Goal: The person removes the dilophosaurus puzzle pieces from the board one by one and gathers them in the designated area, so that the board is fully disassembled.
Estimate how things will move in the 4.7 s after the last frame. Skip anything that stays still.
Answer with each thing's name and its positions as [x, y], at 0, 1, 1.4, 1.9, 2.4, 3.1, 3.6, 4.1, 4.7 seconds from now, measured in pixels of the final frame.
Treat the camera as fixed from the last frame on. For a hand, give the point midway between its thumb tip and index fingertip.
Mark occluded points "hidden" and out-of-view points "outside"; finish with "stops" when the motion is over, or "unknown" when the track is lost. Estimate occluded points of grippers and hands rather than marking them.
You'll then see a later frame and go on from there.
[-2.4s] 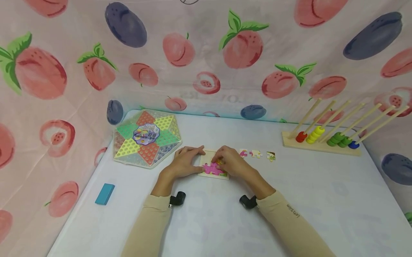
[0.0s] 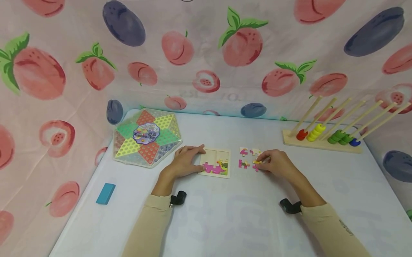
right hand: [258, 164] [259, 163] [258, 162] [240, 156] [224, 168] [222, 169] [222, 169] stops

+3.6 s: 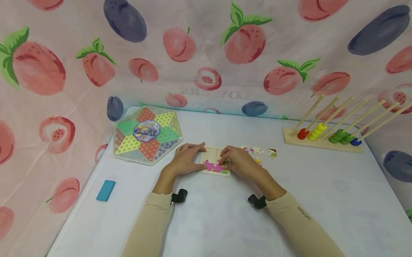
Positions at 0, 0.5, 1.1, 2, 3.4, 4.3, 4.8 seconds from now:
yellow and green puzzle piece: [225, 161] [225, 162] [226, 161] [273, 149] [271, 164] stops
right hand: [222, 167] [222, 166] [224, 164] [272, 152] [272, 167] [273, 165] [273, 163]

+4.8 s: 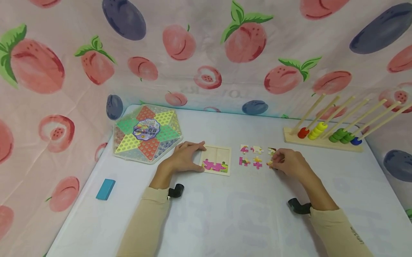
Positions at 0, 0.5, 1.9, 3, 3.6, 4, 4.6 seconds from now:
pink and green corner puzzle piece: [207, 165] [207, 165] [208, 166] [208, 166] [215, 158] [241, 151] [244, 175]
right hand: [273, 162] [253, 155] [209, 165] [209, 165] [214, 161] [238, 151] [244, 173]

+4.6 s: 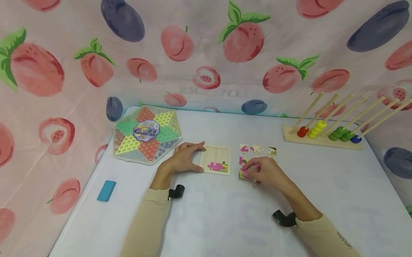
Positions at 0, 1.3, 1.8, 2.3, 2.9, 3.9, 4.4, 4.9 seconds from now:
right hand: [244, 172] [244, 173] [245, 173] [235, 164] [220, 162] [215, 167] stops

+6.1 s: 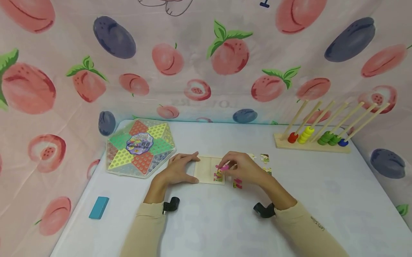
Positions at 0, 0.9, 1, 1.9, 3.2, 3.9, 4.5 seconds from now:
mostly pink puzzle piece: [223, 167] [253, 179] [253, 180] [252, 182] stops
right hand: [221, 171] [252, 180] [252, 181] [250, 182] [235, 169] [217, 176] [217, 179]

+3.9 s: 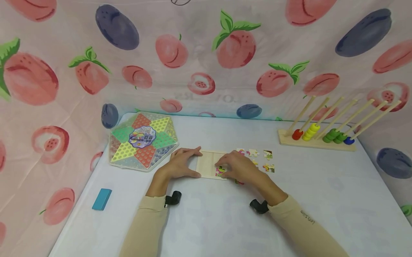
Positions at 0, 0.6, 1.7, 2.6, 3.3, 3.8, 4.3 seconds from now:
pink, green and yellow corner puzzle piece: [221, 171] [221, 171] [221, 172] [236, 160] [273, 177] [273, 182] [273, 182]
right hand: [219, 172] [220, 174] [219, 175] [234, 162] [273, 177] [271, 182] [271, 182]

